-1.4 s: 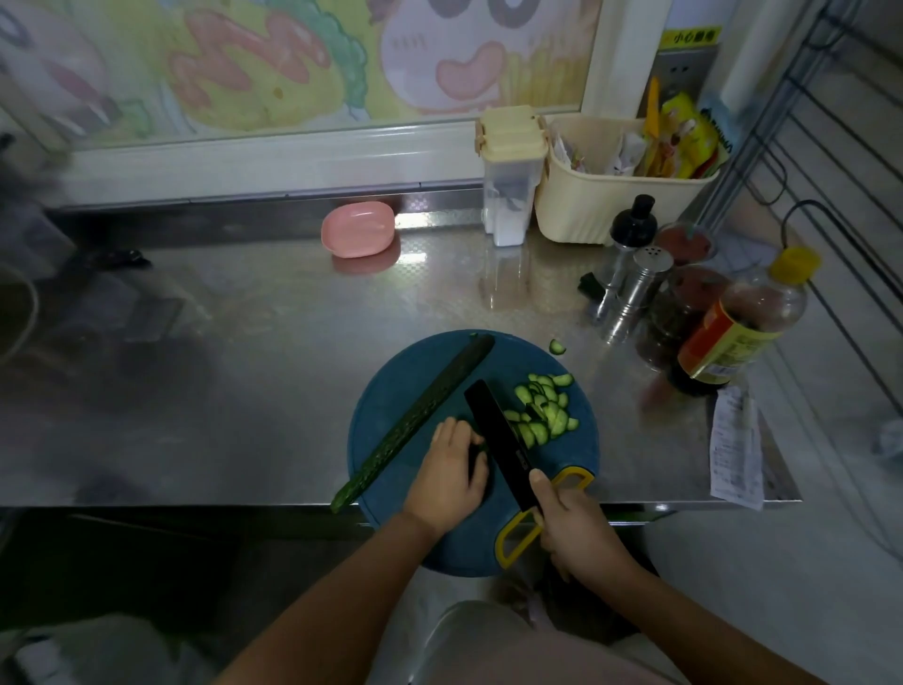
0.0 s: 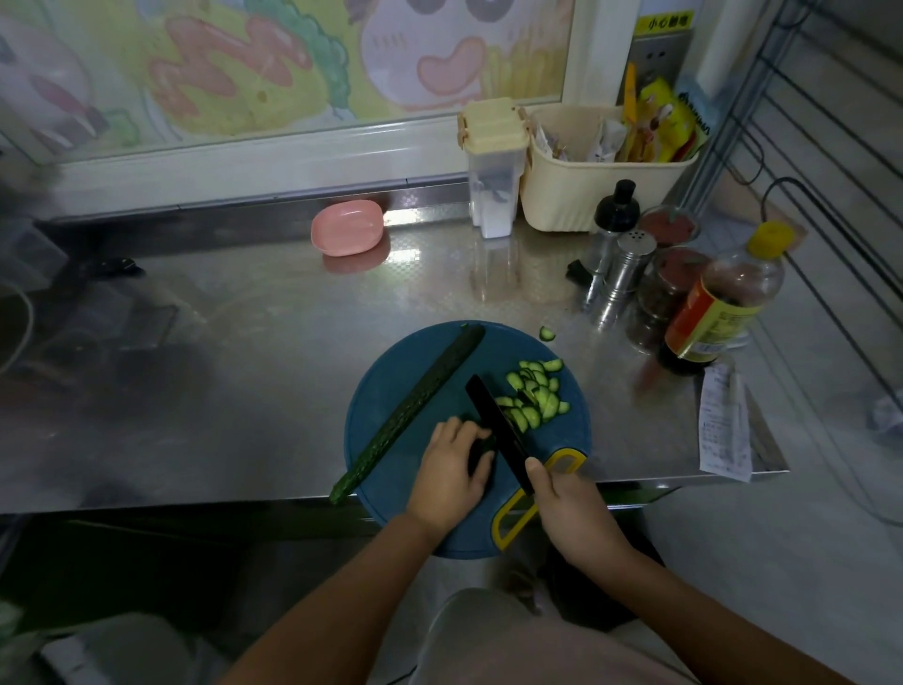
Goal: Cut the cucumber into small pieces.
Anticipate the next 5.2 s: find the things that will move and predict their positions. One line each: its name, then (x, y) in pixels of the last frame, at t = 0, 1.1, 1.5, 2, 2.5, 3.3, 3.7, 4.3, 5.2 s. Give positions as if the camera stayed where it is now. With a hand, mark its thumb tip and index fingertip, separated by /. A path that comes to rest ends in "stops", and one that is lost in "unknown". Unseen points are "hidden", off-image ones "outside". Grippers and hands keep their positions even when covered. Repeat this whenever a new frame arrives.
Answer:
left hand: (491, 447)/(485, 437) (489, 449)/(481, 441) (488, 450)/(480, 442) (486, 451)/(477, 446) (481, 462)/(480, 439) stops
right hand: (529, 454)/(546, 511) (535, 445)/(546, 503) (526, 454)/(546, 506) (513, 458)/(528, 506) (526, 454)/(542, 514) stops

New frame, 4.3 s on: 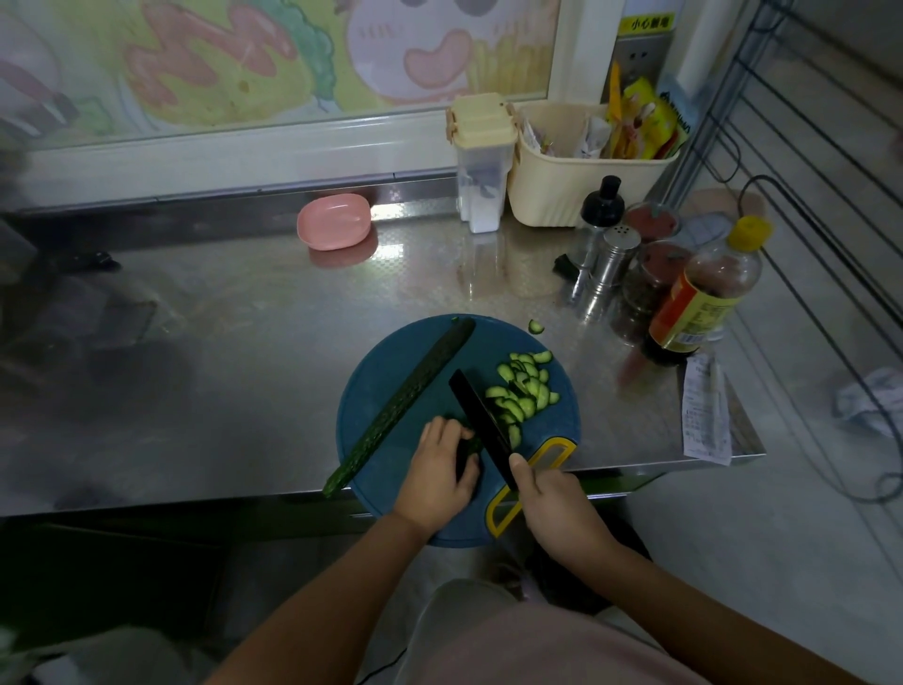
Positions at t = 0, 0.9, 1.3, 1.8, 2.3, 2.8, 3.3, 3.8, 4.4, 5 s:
right hand: (514, 451)/(531, 508) (520, 447)/(536, 507) (508, 460)/(524, 510) (501, 457)/(517, 506) (512, 458)/(534, 513) (509, 459)/(532, 522) (499, 462)/(515, 519) (516, 453)/(529, 510) (512, 459)/(531, 517) (517, 455)/(532, 510)

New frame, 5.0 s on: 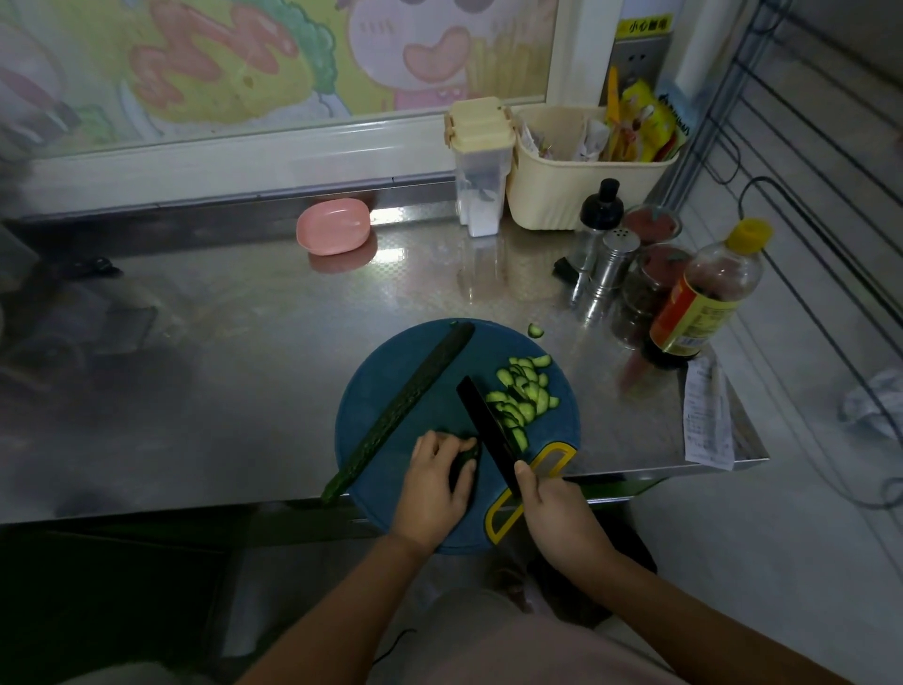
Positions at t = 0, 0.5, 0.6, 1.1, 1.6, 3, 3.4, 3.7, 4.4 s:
black kitchen knife: (495, 442) (489, 451) (489, 450) (487, 451) (494, 452) (484, 462) (483, 458) (476, 457) (491, 452)
left hand: (473, 457)/(472, 443) (473, 456)/(467, 450) (472, 456)/(465, 452) (472, 456)/(465, 454) (472, 455)/(462, 455) (469, 461)/(463, 456) (469, 461)/(461, 458) (468, 461)/(460, 460) (476, 459)/(468, 448)
right hand: (516, 461)/(531, 517) (515, 468)/(532, 528) (514, 468)/(533, 527) (514, 470)/(531, 530) (517, 470)/(534, 528) (508, 478)/(531, 539) (508, 477)/(529, 538) (500, 473)/(517, 529) (514, 470)/(534, 523)

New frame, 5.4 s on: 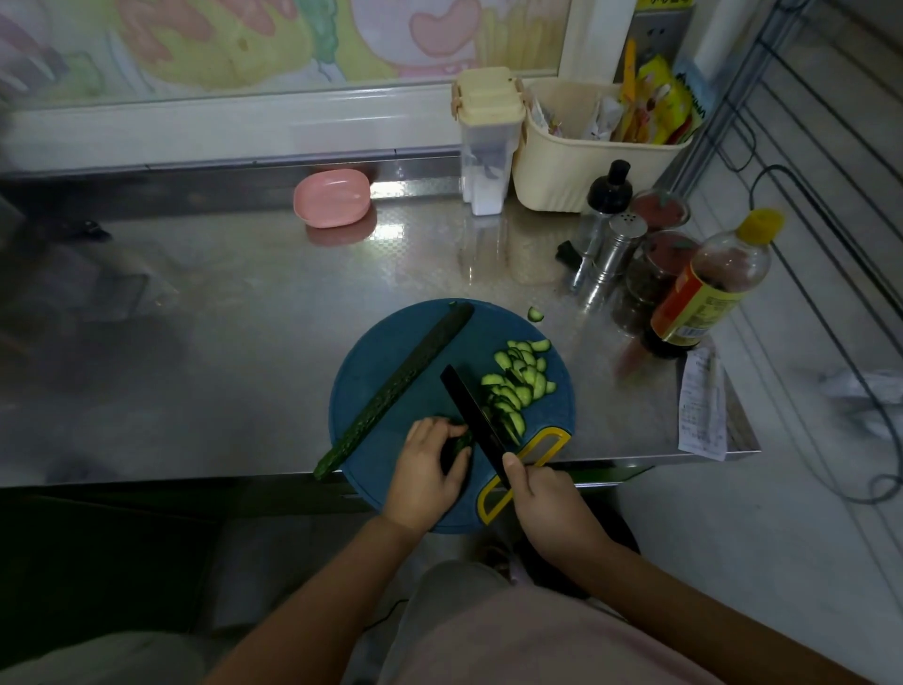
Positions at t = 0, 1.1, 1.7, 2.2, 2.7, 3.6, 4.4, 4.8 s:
left hand: (468, 444)/(462, 432) (465, 443)/(459, 437) (466, 442)/(458, 439) (465, 444)/(455, 441) (464, 447)/(458, 438) (460, 446)/(454, 445) stops

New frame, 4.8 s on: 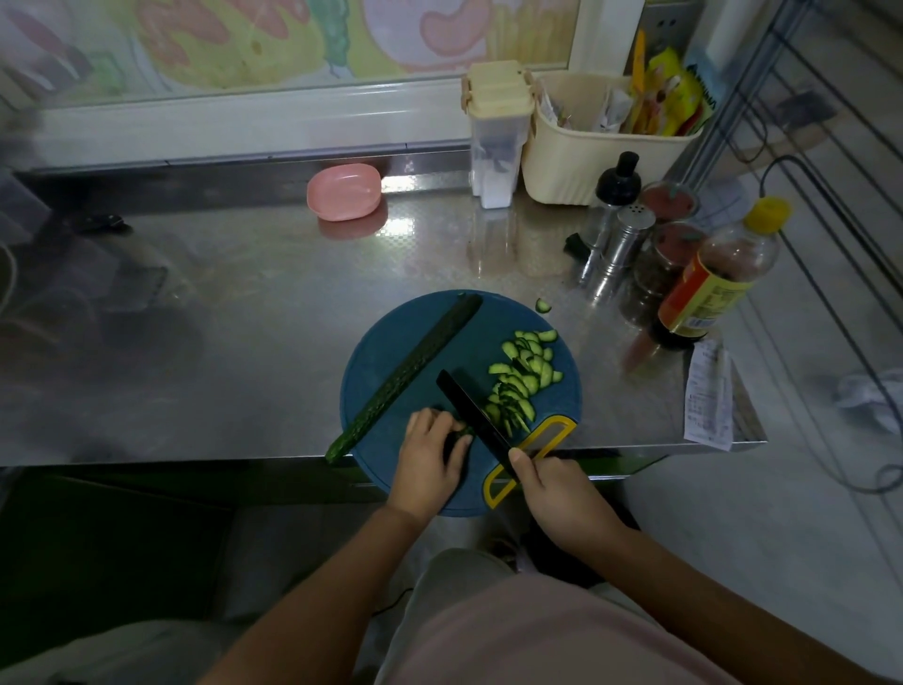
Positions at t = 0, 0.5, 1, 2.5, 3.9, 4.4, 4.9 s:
right hand: (510, 446)/(533, 502) (504, 449)/(522, 500) (506, 453)/(524, 505) (514, 440)/(532, 495) (525, 432)/(508, 469) (532, 432)/(509, 483) (505, 448)/(514, 494)

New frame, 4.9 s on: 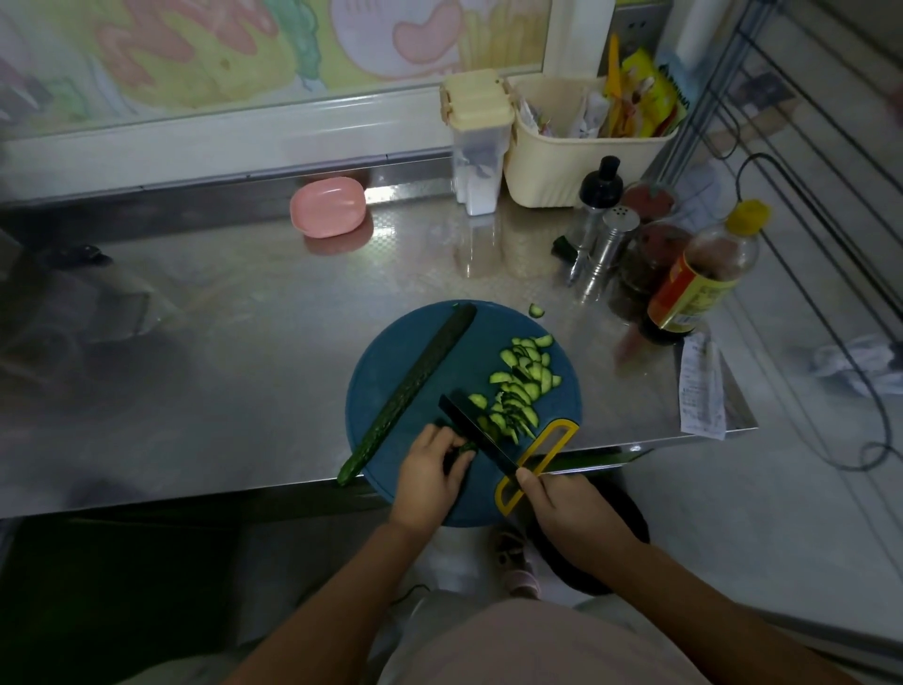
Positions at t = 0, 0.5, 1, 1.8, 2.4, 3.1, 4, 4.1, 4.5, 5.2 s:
right hand: (516, 461)/(525, 502) (515, 468)/(522, 504) (521, 464)/(530, 516) (532, 491)/(520, 514) (519, 472)/(522, 509) (517, 478)/(519, 516) (515, 480)/(526, 522) (513, 470)/(526, 520) (505, 485)/(523, 527) (496, 478)/(520, 520)

